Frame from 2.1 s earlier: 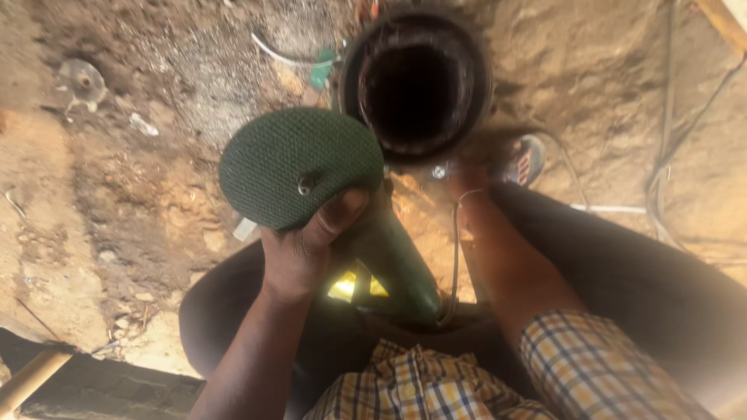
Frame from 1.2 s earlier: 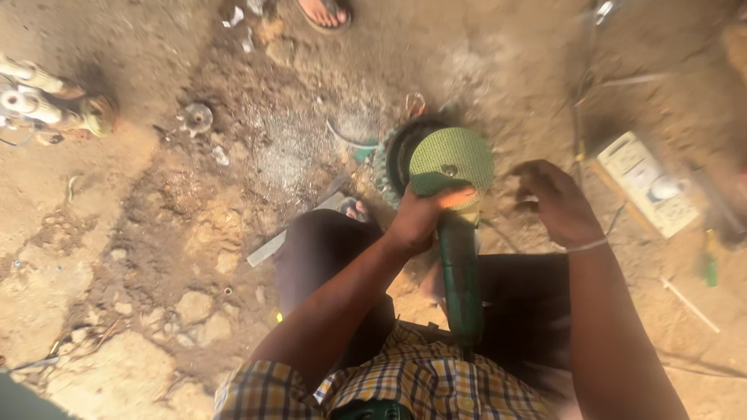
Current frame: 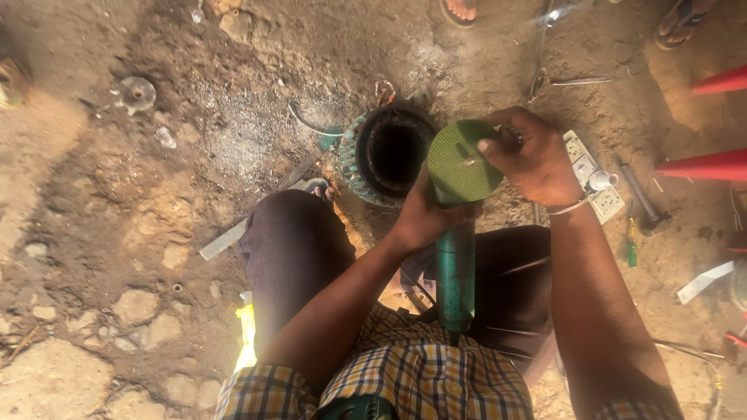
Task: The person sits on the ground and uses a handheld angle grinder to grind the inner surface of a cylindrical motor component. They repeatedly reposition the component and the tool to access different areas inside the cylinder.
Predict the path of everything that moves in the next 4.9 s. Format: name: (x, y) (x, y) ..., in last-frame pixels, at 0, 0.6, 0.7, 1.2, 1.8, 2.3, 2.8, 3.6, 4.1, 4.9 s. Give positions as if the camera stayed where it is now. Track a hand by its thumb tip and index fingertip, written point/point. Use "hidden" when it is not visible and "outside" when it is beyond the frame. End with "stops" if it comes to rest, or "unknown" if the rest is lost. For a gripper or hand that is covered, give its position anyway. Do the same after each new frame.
green cutting disc: (466, 161) (459, 169) (460, 170) (551, 134) (461, 164) stops
silver flange nut: (510, 138) hidden hidden hidden (511, 151) (525, 143) (550, 164) (529, 176) (528, 176) (523, 159)
left hand: (473, 214)/(452, 156) (477, 219)/(441, 159) (475, 223)/(434, 156) (475, 216)/(430, 155) (473, 215)/(437, 154) (474, 215)/(429, 152) (472, 211)/(435, 150) (472, 211)/(431, 149) (472, 213)/(427, 151) (473, 210)/(423, 150)
right hand: (482, 147)/(483, 129) (474, 152)/(473, 129) (476, 154)/(477, 132) (581, 127)/(542, 109) (482, 160)/(488, 144) (499, 147)/(503, 129) (569, 152)/(538, 136) (521, 187)/(552, 152) (518, 186)/(541, 156) (544, 165)/(529, 142)

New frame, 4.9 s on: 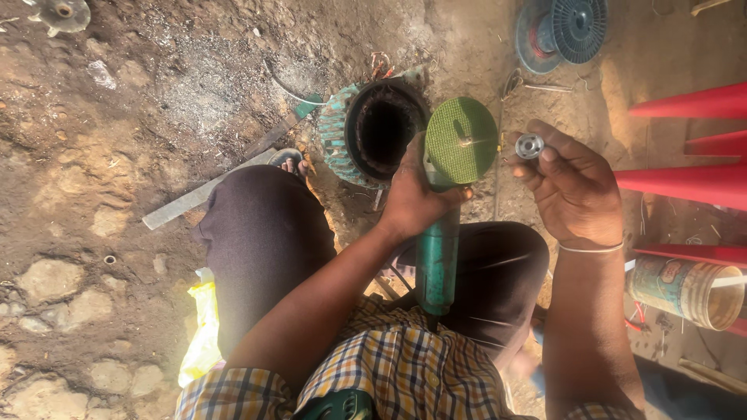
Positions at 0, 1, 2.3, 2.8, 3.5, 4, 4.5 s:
silver flange nut: (529, 146) (470, 139) hidden (471, 141) (472, 140) (471, 140) (478, 136)
left hand: (469, 193)/(422, 126) (471, 189)/(438, 129) (471, 191)/(436, 130) (471, 190)/(437, 128) (475, 193)/(429, 123) (476, 192)/(429, 116) (476, 195)/(438, 113)
right hand: (550, 154)/(535, 129) (471, 155)/(477, 109) (454, 133)/(497, 140) (485, 135)/(494, 106) (483, 144)/(484, 111) (484, 137)/(494, 99) (473, 145)/(487, 130)

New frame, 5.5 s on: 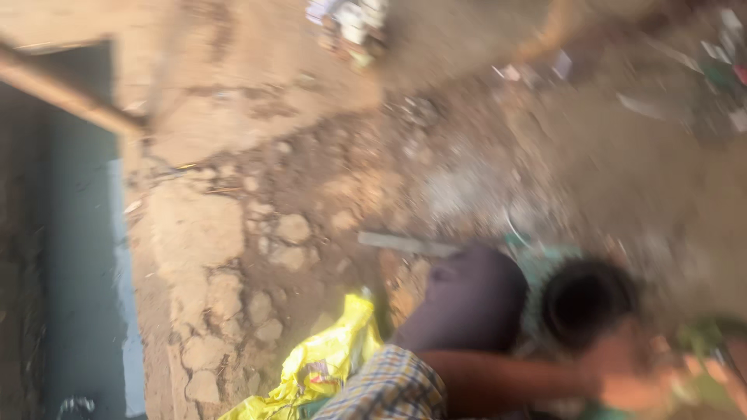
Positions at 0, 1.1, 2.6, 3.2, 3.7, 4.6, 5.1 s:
green angle grinder: hidden outside outside outside outside (689, 393) (673, 388)
green cutting disc: (707, 348) outside hidden hidden outside (728, 351) (710, 345)
left hand: (685, 369)/(671, 324) outside (403, 315)/(392, 312) (389, 350)/(384, 348) (542, 405)/(545, 346) outside/(623, 380) outside/(611, 376)
right hand: (688, 373)/(706, 356) outside outside outside outside (724, 409)/(675, 370) (710, 401)/(663, 364)

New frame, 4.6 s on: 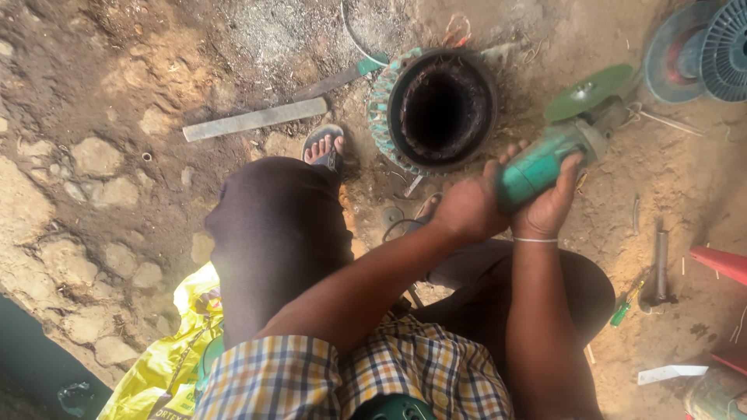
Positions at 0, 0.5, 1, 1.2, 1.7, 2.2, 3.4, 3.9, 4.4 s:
green angle grinder: (553, 157) (539, 158) (536, 154) (538, 156) (537, 154) (540, 157) stops
green cutting disc: (588, 92) (570, 94) (562, 92) (565, 93) (563, 91) (567, 95) stops
left hand: (509, 213)/(493, 171) (494, 227)/(481, 172) (484, 221)/(480, 166) (480, 214)/(480, 173) (483, 219)/(478, 171) (484, 209)/(480, 177) (487, 212)/(484, 176) stops
right hand: (583, 159)/(541, 138) (571, 157)/(529, 137) (559, 157)/(527, 138) (561, 157)/(527, 139) (561, 156)/(527, 138) (566, 159)/(524, 143) (568, 157)/(530, 138) stops

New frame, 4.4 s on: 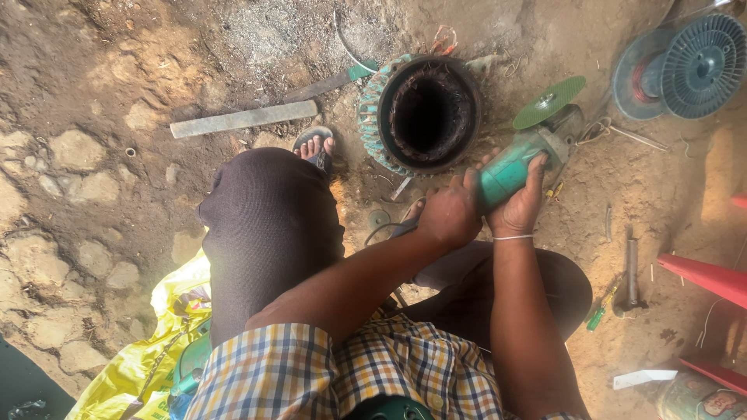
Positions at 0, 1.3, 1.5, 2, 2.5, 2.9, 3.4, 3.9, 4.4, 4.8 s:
green angle grinder: (524, 161) (510, 152) (510, 152) (508, 153) (508, 152) (508, 155) (469, 161) (484, 145) (483, 145) (489, 147)
green cutting disc: (549, 103) (544, 89) (541, 91) (539, 92) (537, 93) (540, 93) (525, 87) (510, 81) (510, 79) (517, 84)
left hand: (472, 215)/(469, 174) (469, 202)/(468, 160) (467, 206)/(462, 155) (468, 207)/(462, 148) (467, 207)/(462, 153) (468, 208)/(461, 151) (441, 206)/(435, 179) (458, 215)/(452, 166) stops
right hand: (549, 160)/(513, 143) (537, 144)/(500, 134) (535, 147)/(503, 135) (532, 147)/(503, 135) (531, 148)/(504, 136) (533, 148)/(506, 136) (502, 151)/(489, 139) (487, 152)/(473, 129) (489, 151)/(475, 128) (507, 153)/(490, 129)

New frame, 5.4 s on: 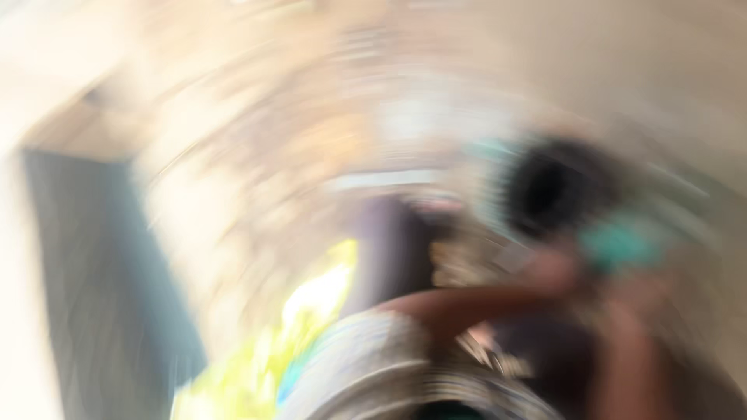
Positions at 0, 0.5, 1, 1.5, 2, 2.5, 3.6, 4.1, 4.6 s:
green angle grinder: (624, 245) (628, 231) (632, 217) (646, 216) (656, 221) (640, 224) (627, 229) (629, 233) (630, 234)
green cutting disc: hidden hidden hidden (672, 161) (690, 169) (685, 162) (667, 170) (673, 171) (675, 172)

